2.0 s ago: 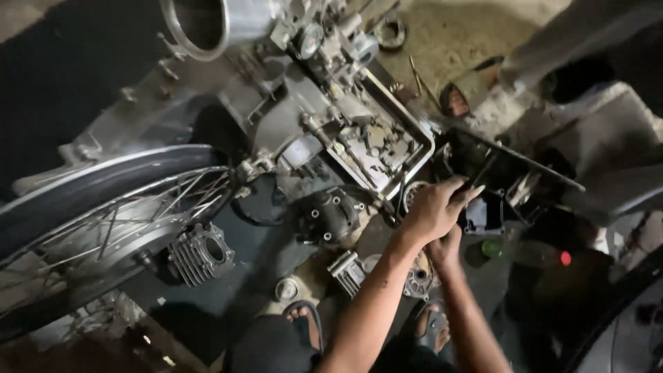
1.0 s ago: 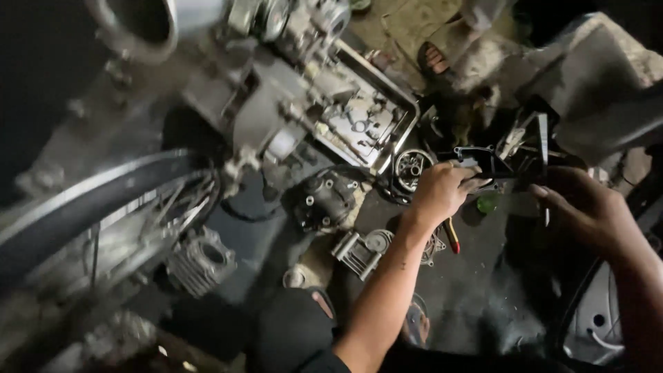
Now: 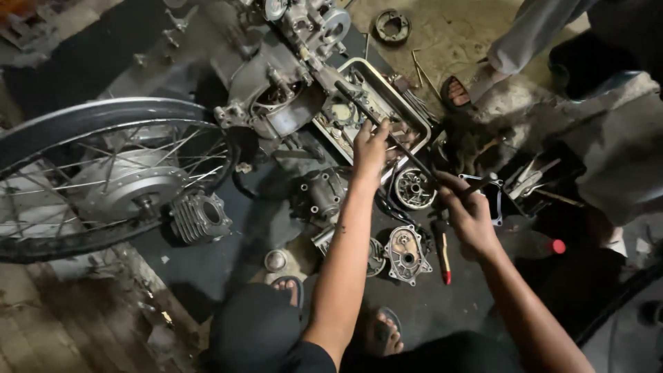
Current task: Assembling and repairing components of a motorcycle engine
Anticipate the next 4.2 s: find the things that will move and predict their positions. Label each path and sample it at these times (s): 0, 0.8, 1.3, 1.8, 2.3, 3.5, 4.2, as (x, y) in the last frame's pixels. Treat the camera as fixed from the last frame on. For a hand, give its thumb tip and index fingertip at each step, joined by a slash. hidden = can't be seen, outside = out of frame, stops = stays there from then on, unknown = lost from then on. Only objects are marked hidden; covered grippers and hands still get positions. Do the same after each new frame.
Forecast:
T-handle socket wrench: (413, 159) (393, 165) (393, 162) (398, 166) (399, 164) (387, 176) (382, 172)
left hand: (379, 125)/(373, 123) (372, 131)/(368, 125) (396, 145)/(395, 144) (400, 147)/(399, 155) (395, 144)/(395, 153) (381, 139)/(381, 148) (379, 137)/(377, 143)
right hand: (440, 195)/(436, 178) (421, 202)/(415, 184) (426, 185)/(417, 179) (426, 226)/(432, 209) (411, 254)/(407, 228) (418, 254)/(411, 225) (402, 256)/(394, 239)

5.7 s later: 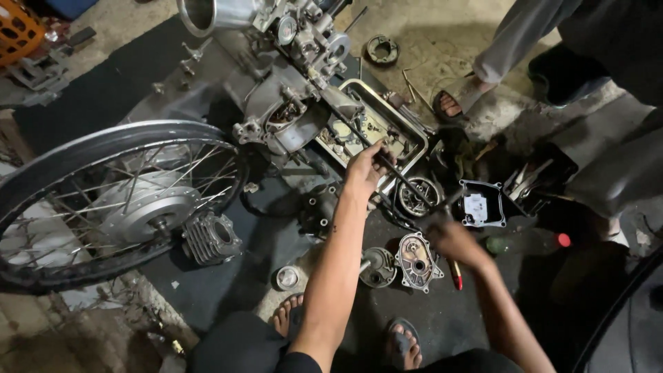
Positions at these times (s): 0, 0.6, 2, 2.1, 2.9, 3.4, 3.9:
T-handle socket wrench: (399, 176) (396, 173) (387, 173) (389, 170) (385, 163) (384, 162) (391, 179)
left hand: (379, 141)/(380, 147) (377, 144)/(378, 148) (369, 137)/(369, 142) (367, 135)/(371, 142) (343, 113)/(347, 108) (339, 111)/(346, 105) (377, 137)/(387, 158)
right hand: (424, 238)/(420, 222) (434, 230)/(437, 200) (418, 205)/(416, 215) (427, 207)/(423, 213) (424, 210)/(417, 196) (420, 207)/(416, 191) (454, 197)/(477, 177)

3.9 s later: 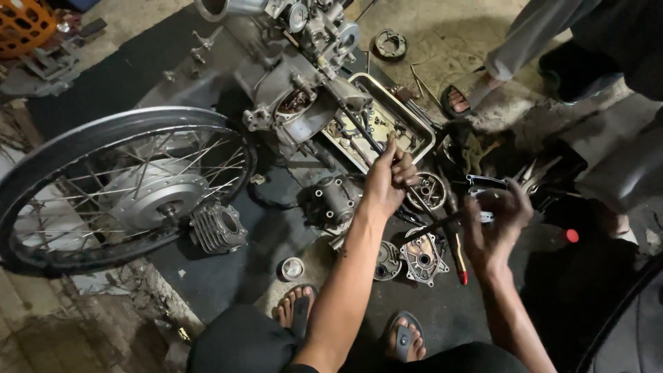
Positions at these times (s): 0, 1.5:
left hand: (388, 135)/(398, 157) (382, 119)/(384, 139)
right hand: (465, 198)/(490, 179) (465, 233)/(461, 200)

